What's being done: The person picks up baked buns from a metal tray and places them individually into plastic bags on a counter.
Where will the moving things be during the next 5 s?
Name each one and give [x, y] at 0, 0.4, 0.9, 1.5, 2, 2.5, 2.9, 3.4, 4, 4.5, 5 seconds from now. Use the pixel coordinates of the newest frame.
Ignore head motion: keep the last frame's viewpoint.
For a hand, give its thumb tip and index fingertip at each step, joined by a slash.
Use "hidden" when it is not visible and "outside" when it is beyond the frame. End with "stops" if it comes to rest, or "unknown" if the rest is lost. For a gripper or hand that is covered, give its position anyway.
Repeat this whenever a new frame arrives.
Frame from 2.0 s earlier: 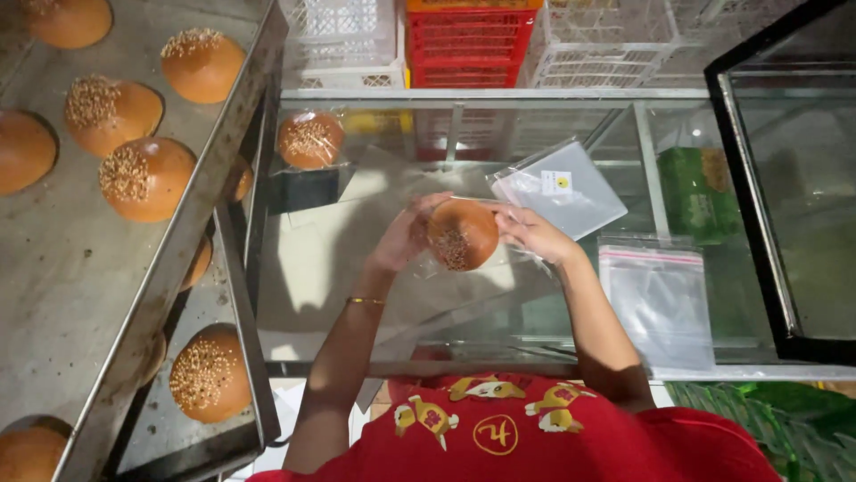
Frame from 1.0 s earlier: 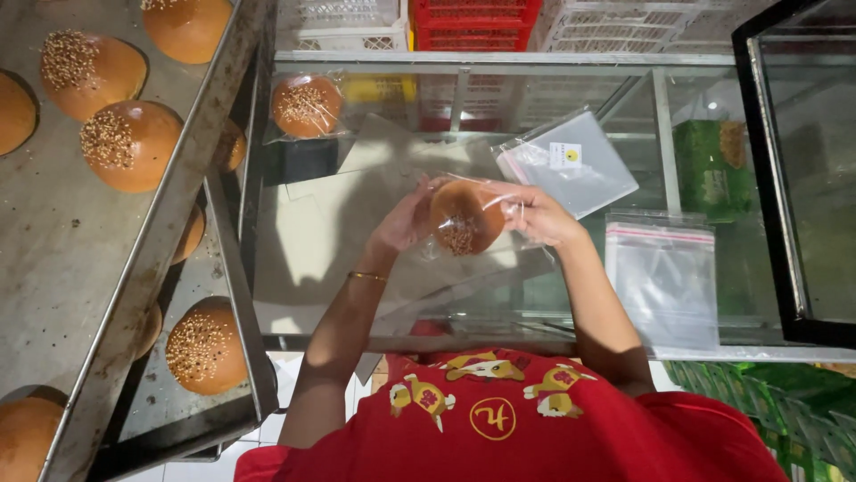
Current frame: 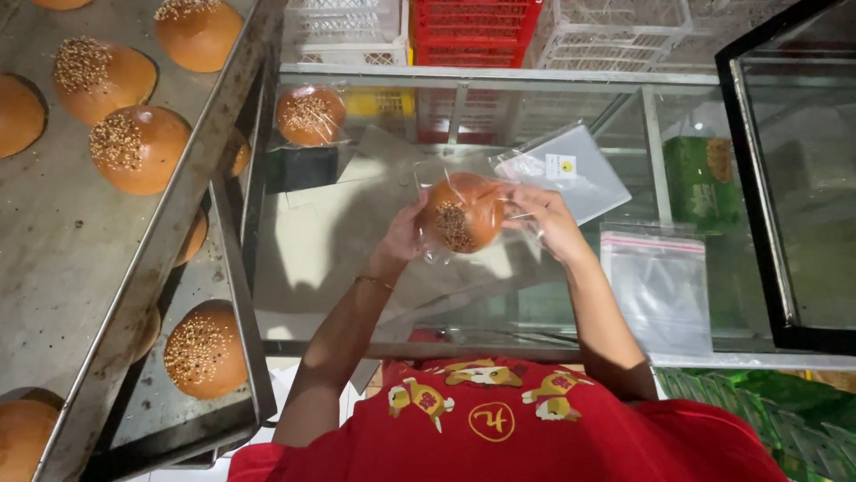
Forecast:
sesame bun in clear plastic bag: [464, 212] [448, 190] [453, 191] [478, 212] [467, 219] [458, 198] [454, 194] [453, 198] [455, 209] [455, 206] [436, 166]
left hand: [424, 192]/[456, 193] [409, 176]/[441, 169] [420, 183]/[440, 164] [409, 184]/[444, 170] [445, 187]/[438, 178] [408, 201]/[398, 201] [426, 226]/[418, 219] [408, 217]/[408, 217] [416, 243]/[403, 242] [422, 245]/[411, 227] [381, 255]/[380, 237]
right hand: [520, 191]/[502, 192] [543, 175]/[527, 171] [504, 173]/[508, 177] [513, 181]/[513, 181] [503, 191]/[501, 176] [501, 199]/[504, 193] [499, 206]/[498, 203] [509, 208]/[505, 219] [496, 222]/[507, 225] [495, 223]/[499, 211] [427, 205]/[442, 159]

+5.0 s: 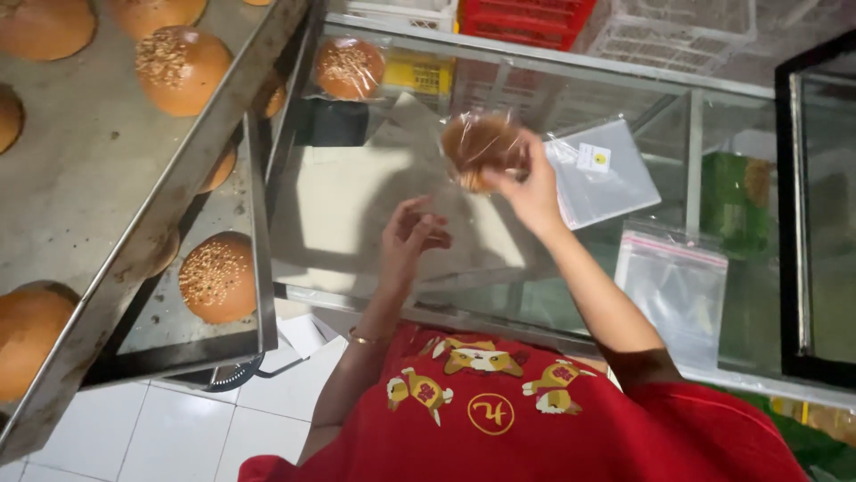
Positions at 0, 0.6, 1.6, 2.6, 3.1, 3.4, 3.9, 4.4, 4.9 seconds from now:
sesame bun in clear plastic bag: [483, 150] [449, 86] stops
clear plastic bag: [671, 293] [671, 293] [671, 293] [713, 289] [785, 185] [659, 165] [472, 246] [478, 255] [437, 238]
left hand: [428, 218]/[428, 201] [396, 252]/[395, 244] [491, 276]/[495, 271] [493, 279]/[500, 274] [491, 272]/[495, 267] [498, 248]/[486, 220] [462, 241]/[450, 247] [459, 274]/[437, 231] [417, 256]/[420, 234]
right hand: [480, 177]/[505, 134] [473, 131]/[481, 98] [648, 279]/[674, 267] [713, 226]/[712, 217] [794, 116]/[799, 122] [676, 108]/[680, 104] [477, 206]/[468, 198] [472, 201]/[480, 229] [482, 232]/[453, 216]

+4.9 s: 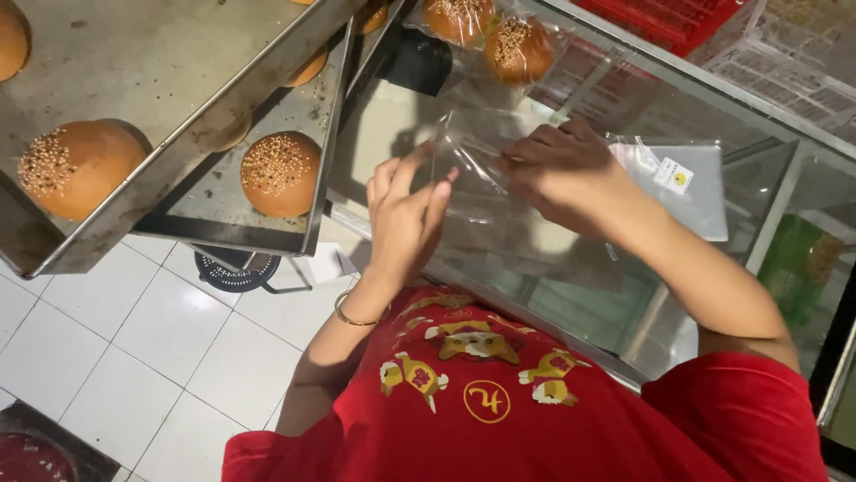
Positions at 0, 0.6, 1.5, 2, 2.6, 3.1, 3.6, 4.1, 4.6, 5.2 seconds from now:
sesame-topped bun: [80, 167] [80, 167] [80, 167] [80, 167] [80, 167] [80, 167] [223, 169] [248, 174] [240, 175] [414, 70]
clear plastic bag: [484, 181] [464, 165] [503, 166] [513, 168] [503, 180] [516, 202] [524, 230] [524, 233] [529, 240] [568, 242]
left hand: [453, 203]/[463, 180] [452, 197]/[464, 168] [472, 214]/[485, 173] [479, 218]/[490, 184] [487, 224]/[493, 188] [490, 232]/[501, 202] [492, 246]/[507, 218] [514, 254]/[526, 241] [510, 257]/[534, 241] [536, 256]/[555, 237]
right hand: [525, 195]/[501, 171] [505, 183]/[492, 144] [493, 204]/[494, 181] [494, 196]/[492, 142] [500, 232]/[507, 171] [501, 204]/[494, 179] [281, 178]/[213, 99] [308, 205]/[219, 110] [293, 212]/[215, 119] [453, 145]/outside

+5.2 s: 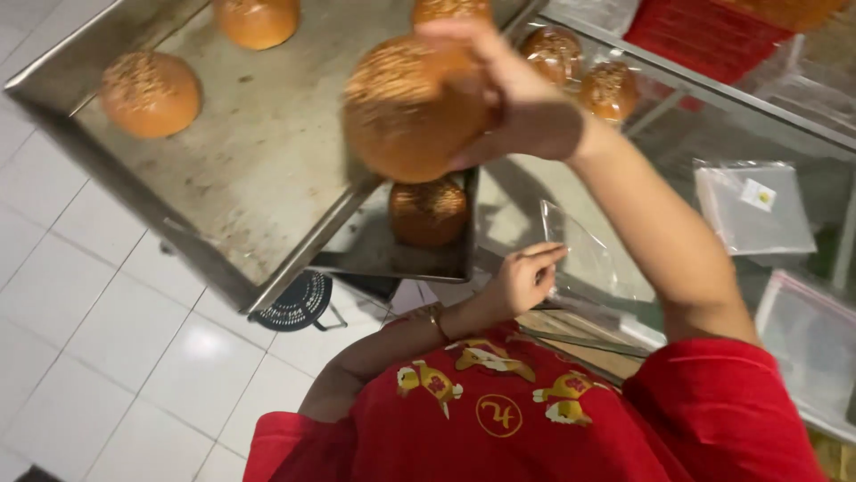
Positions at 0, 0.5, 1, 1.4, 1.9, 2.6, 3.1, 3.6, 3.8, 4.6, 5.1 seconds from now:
sesame-topped bun: [416, 108] [687, 178] [657, 199] [635, 208] [643, 206] [637, 205] [615, 213] [614, 216] [616, 214] [610, 193] [613, 193]
clear plastic bag: [582, 254] [632, 250] [605, 242] [588, 244] [599, 238] [598, 233] [589, 233] [590, 233] [590, 232] [577, 201] [582, 195]
left hand: [552, 270]/[569, 250] [590, 225]/[599, 210] [556, 222]/[573, 204] [551, 208]/[571, 196] [572, 185]/[584, 191] [572, 191]/[590, 187] [573, 221]/[595, 201] [574, 225]/[596, 207] [575, 224]/[598, 206] [571, 205]/[590, 175] [586, 203]/[609, 172]
right hand: [458, 171]/[431, 40] [668, 243]/[701, 133] [655, 251]/[643, 160] [647, 253]/[608, 169] [656, 247]/[601, 170] [620, 236]/[603, 193] [585, 250]/[587, 213] [585, 246]/[584, 210] [585, 249]/[586, 205] [602, 234]/[587, 200] [597, 225]/[586, 193]

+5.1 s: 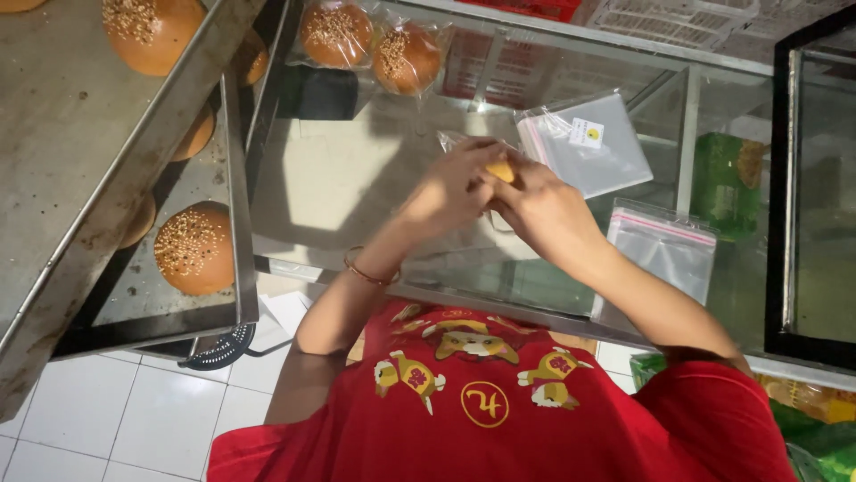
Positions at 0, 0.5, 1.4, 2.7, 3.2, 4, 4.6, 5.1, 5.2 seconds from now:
sesame-topped bun: [496, 175] [494, 161] [456, 204] [482, 203] [492, 205] [482, 201] [478, 212] [484, 227] [484, 227]
clear plastic bag: [481, 177] [489, 166] [466, 198] [482, 191] [491, 188] [482, 185] [477, 197] [483, 213] [484, 213]
left hand: [487, 184]/[503, 149] [505, 187]/[514, 155] [497, 178]/[516, 184] [470, 181]/[471, 151] [455, 163]/[476, 148] [426, 152]/[454, 145] [446, 161]/[466, 164] [471, 181]/[477, 165] [475, 180]/[479, 165]
right hand: [501, 204]/[484, 175] [502, 203]/[497, 182] [523, 213]/[531, 145] [532, 172]/[517, 153] [554, 163]/[534, 155] [556, 171]/[532, 172] [531, 174]/[548, 151] [485, 174]/[490, 159] [489, 171]/[492, 162]

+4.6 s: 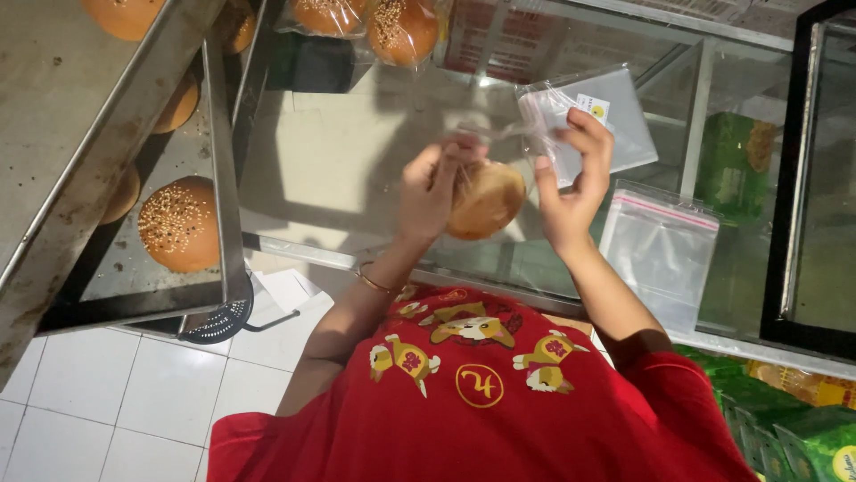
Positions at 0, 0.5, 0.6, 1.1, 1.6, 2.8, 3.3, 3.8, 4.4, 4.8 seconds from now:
sesame-topped bun: [483, 198] [489, 214] [489, 214] [497, 224] [491, 205] [477, 194] [474, 207] [478, 207] [477, 205] [486, 204]
clear plastic bag: [483, 182] [489, 199] [489, 199] [496, 208] [489, 191] [479, 178] [477, 197] [478, 195] [479, 197] [486, 199]
left hand: [451, 145]/[472, 148] [477, 165]/[483, 149] [481, 165]/[486, 149] [485, 175]/[497, 151] [459, 158]/[461, 128] [423, 137]/[414, 108] [434, 150]/[449, 139] [435, 162]/[452, 153] [428, 163]/[443, 161] [430, 170]/[449, 166]
right hand: [539, 159]/[558, 136] [491, 159]/[497, 143] [496, 156]/[500, 146] [528, 140]/[529, 134] [596, 102]/[585, 103] [521, 176]/[512, 150] [517, 169]/[506, 182] [516, 173]/[499, 167] [523, 167]/[512, 158] [533, 163]/[526, 163]

